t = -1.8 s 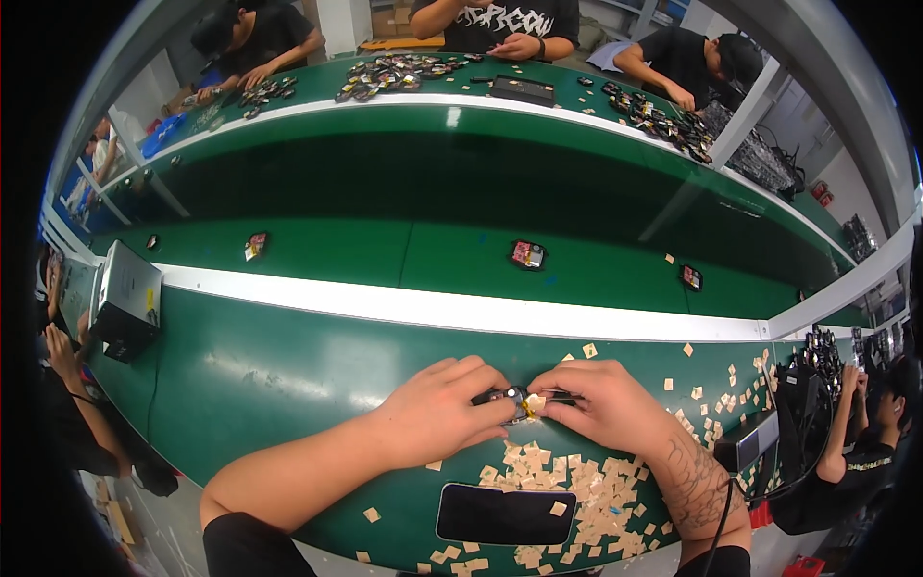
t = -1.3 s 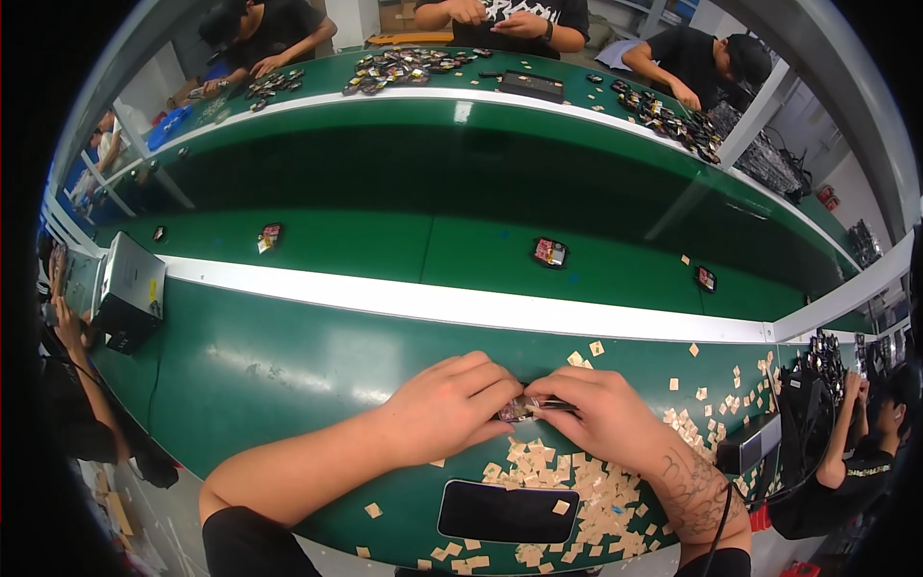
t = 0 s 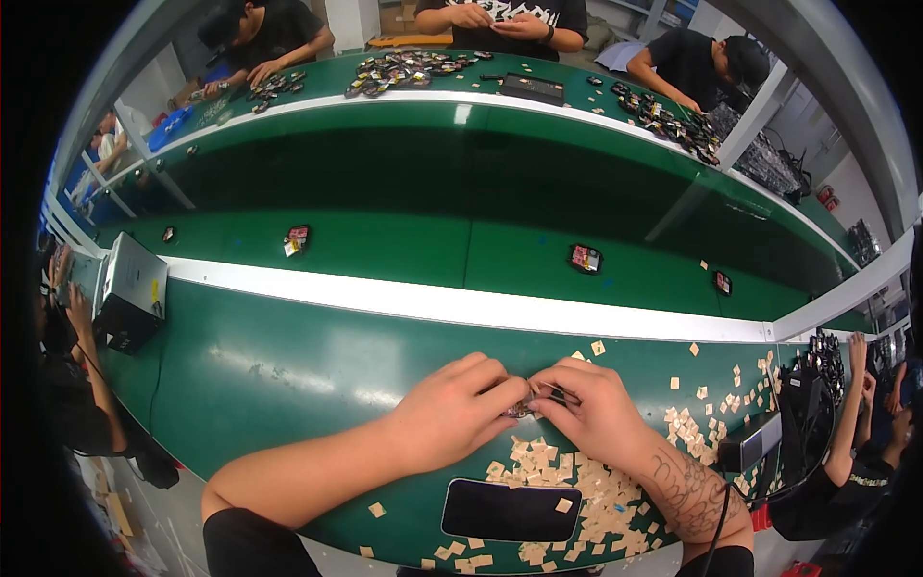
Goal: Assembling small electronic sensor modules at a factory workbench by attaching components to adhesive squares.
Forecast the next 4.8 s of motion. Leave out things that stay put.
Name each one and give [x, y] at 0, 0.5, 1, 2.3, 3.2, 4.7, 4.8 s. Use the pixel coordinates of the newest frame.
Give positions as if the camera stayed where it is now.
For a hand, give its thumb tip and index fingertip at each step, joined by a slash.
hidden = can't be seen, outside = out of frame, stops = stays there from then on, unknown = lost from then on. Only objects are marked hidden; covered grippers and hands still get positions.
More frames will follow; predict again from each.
metal tweezers: [560, 395] [541, 405] [559, 387] hidden [536, 399] hidden hidden
small black sensor module: [521, 405] [503, 411] [542, 411] [466, 254] stops
small black sensor module: [296, 239] [296, 239] [296, 239] [364, 246] [512, 394] [518, 396] [521, 397]
left hand: [508, 424]/[518, 398] [515, 428]/[519, 393] [519, 427]/[538, 395] [359, 257]/[367, 209] [501, 413]/[520, 371] stops
right hand: [535, 406]/[531, 387] [541, 408]/[535, 397] [534, 407]/[529, 385] [533, 383]/[532, 371] [549, 406]/[542, 395] [545, 418]/[540, 405] [542, 410]/[538, 398]

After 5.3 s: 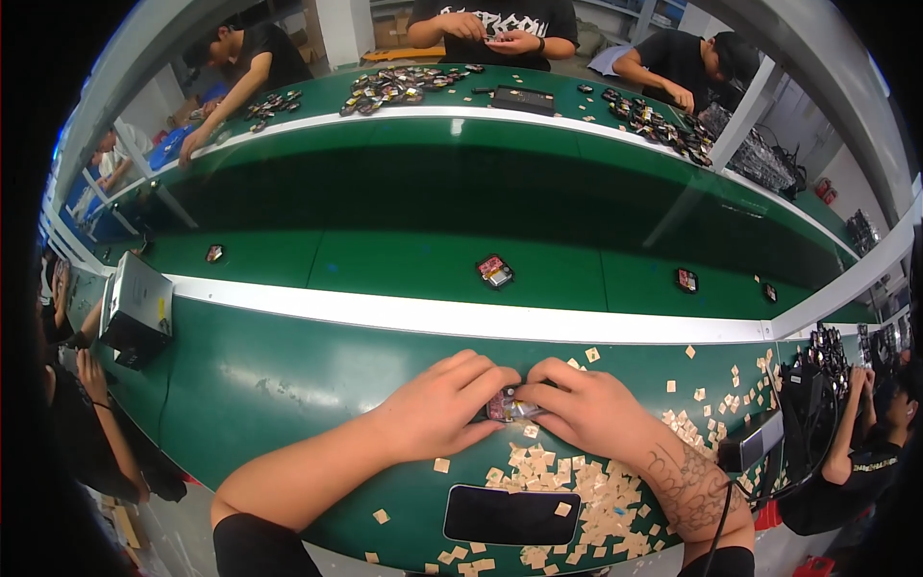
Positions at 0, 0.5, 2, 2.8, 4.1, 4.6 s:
metal tweezers: hidden [561, 395] [538, 404] [536, 387] hidden [548, 357]
small black sensor module: [509, 405] [513, 406] [502, 414] [559, 406] [475, 259] [475, 259]
small black sensor module: [215, 254] [215, 254] [215, 254] [215, 254] [388, 291] [525, 398]
left hand: [497, 428]/[513, 382] [497, 428]/[510, 411] [502, 428]/[497, 399] [498, 399]/[485, 389] [373, 289]/[379, 258] [482, 414]/[501, 331]
right hand: [535, 415]/[526, 394] [544, 408]/[533, 390] [525, 405]/[521, 389] [526, 397]/[524, 381] [527, 379]/[525, 373] [559, 373]/[548, 354]

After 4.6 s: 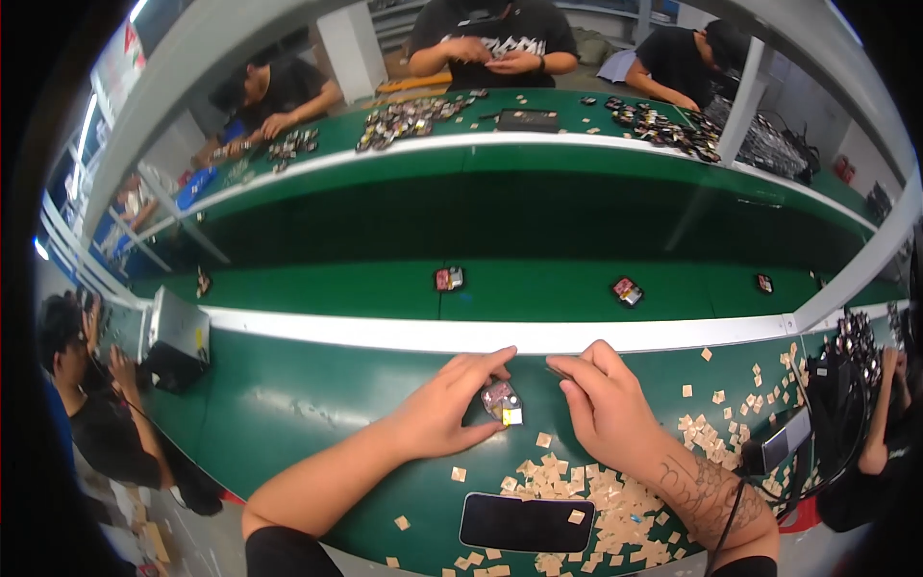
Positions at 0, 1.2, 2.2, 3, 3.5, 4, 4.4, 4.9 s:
metal tweezers: [557, 369] [549, 413] [551, 412] [554, 420] [548, 411] [563, 396] [575, 384] [590, 369]
small black sensor module: [502, 402] [484, 416] [499, 418] [495, 420] [516, 424] [530, 412] [433, 293] [494, 280]
small black sensor module: [203, 286] [203, 286] [203, 286] [203, 286] [203, 286] [203, 286] [203, 286] [268, 262]
left hand: [500, 426]/[512, 347] [505, 443]/[523, 383] [507, 446]/[517, 426] [515, 446]/[509, 416] [510, 447]/[513, 423] [505, 446]/[516, 426] [434, 306]/[431, 273] [245, 290]/[222, 282]
right hand: [568, 384]/[556, 366] [541, 429]/[535, 405] [541, 424]/[533, 405] [533, 429]/[529, 415] [531, 418]/[528, 398] [567, 374]/[564, 367] [564, 380]/[562, 376] [564, 378]/[556, 367]

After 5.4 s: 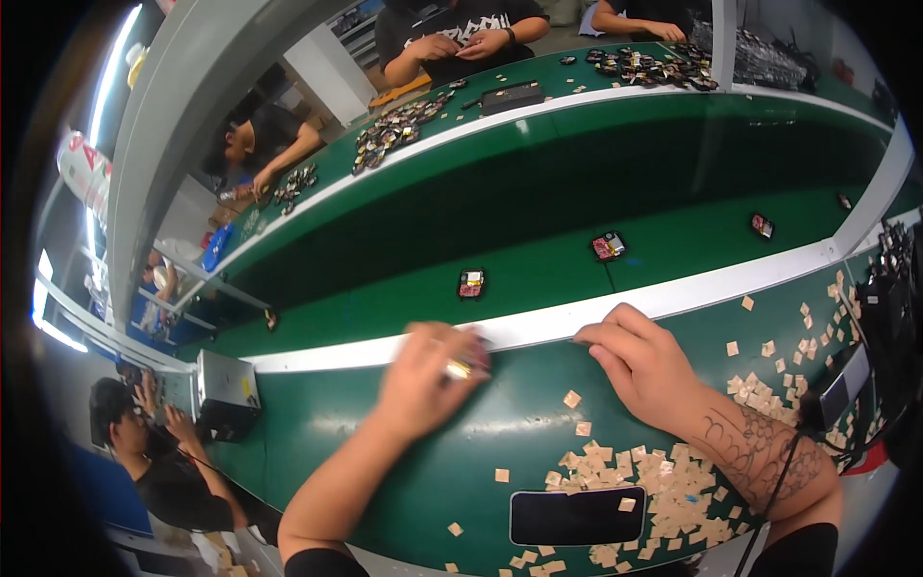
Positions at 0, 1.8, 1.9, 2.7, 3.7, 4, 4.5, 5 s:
metal tweezers: [583, 342] [609, 394] [610, 394] [589, 412] [591, 410] [588, 403] [599, 341] [599, 344]
small black sensor module: [464, 364] [520, 418] [522, 418] [497, 420] [484, 430] [493, 430] [534, 415] [574, 413]
tan adhesive backing square: hidden [578, 404] [581, 404] [560, 418] [565, 411] [563, 405] [556, 333] [532, 334]
left hand: [461, 367]/[468, 327] [562, 442]/[566, 412] [562, 444]/[565, 419] [559, 439]/[559, 407] [567, 438]/[555, 403] [570, 439]/[552, 402] [563, 438]/[563, 417] [561, 438]/[550, 427]
right hand: [601, 344]/[589, 332] [593, 411]/[580, 393] [595, 411]/[582, 394] [583, 419]/[573, 396] [577, 416]/[570, 398] [578, 410]/[570, 402] [597, 353]/[587, 336] [604, 349]/[592, 340]

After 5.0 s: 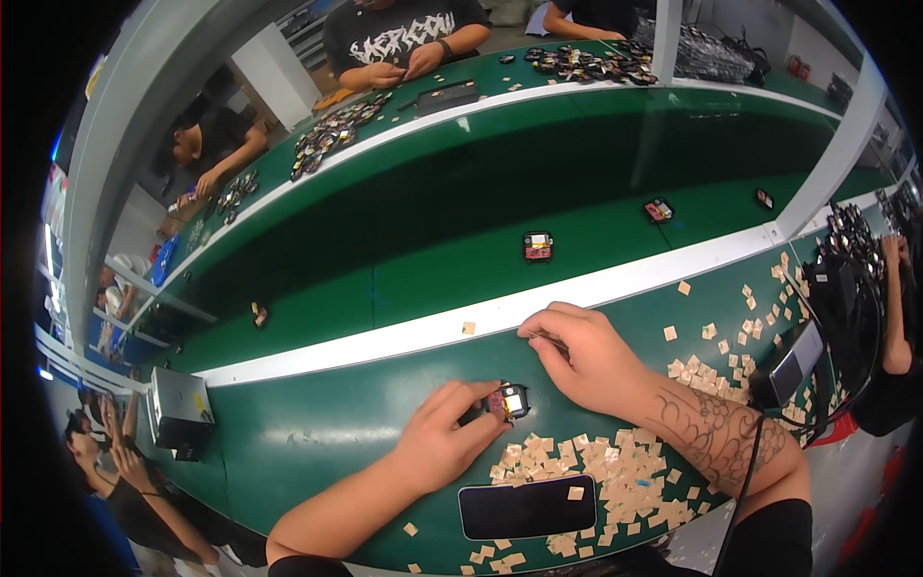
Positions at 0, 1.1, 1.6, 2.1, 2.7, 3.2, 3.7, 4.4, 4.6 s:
metal tweezers: [537, 336] [520, 322] [526, 326] [521, 377] [540, 363] hidden hidden [534, 384] [536, 384]
small black sensor module: [506, 402] [354, 292] stops
small black sensor module: [260, 313] [268, 313] [479, 378] [461, 398] [455, 399] [446, 396] [442, 401] [453, 401] [453, 400]
left hand: [506, 431]/[494, 420] [281, 314]/[261, 286] [490, 392]/[495, 343] [503, 419]/[494, 350] [503, 415]/[503, 354] [496, 413]/[500, 348] stops
right hand: [541, 340]/[529, 333] [538, 336]/[522, 319] [542, 338]/[520, 321] [545, 379]/[533, 373] [542, 373]/[537, 364] [542, 424]/[539, 412] [536, 407]/[527, 394] [532, 391]/[518, 381] [531, 394]/[517, 382]

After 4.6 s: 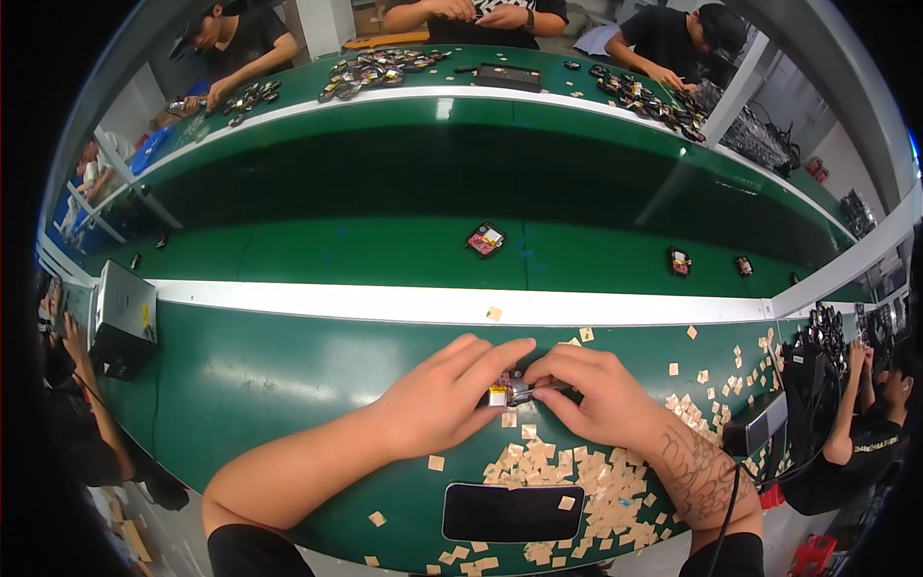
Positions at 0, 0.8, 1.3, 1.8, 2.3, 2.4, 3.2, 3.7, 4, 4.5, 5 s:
metal tweezers: [548, 387] hidden hidden [559, 387] [556, 383] [558, 382] [571, 383] [545, 401] [558, 390] [560, 390] [550, 399]
small black sensor module: [509, 391] [508, 405] [517, 411] [518, 402] [518, 403] [518, 403] [519, 397] [522, 399] stops
left hand: [491, 414]/[527, 342] [502, 419]/[534, 339] [502, 424]/[535, 346] [505, 424]/[530, 345] [503, 425]/[533, 345] [502, 426]/[532, 345] [498, 427]/[519, 407] [492, 425]/[516, 401] [503, 425]/[517, 397] [503, 421]/[514, 395] [509, 421]/[515, 396]
right hand: [539, 396]/[530, 381] [514, 417]/[510, 393] [512, 436]/[508, 417] [534, 404]/[534, 387] [539, 392]/[546, 389] [539, 394]/[547, 393] [550, 396]/[544, 384] [538, 410]/[531, 389] stops

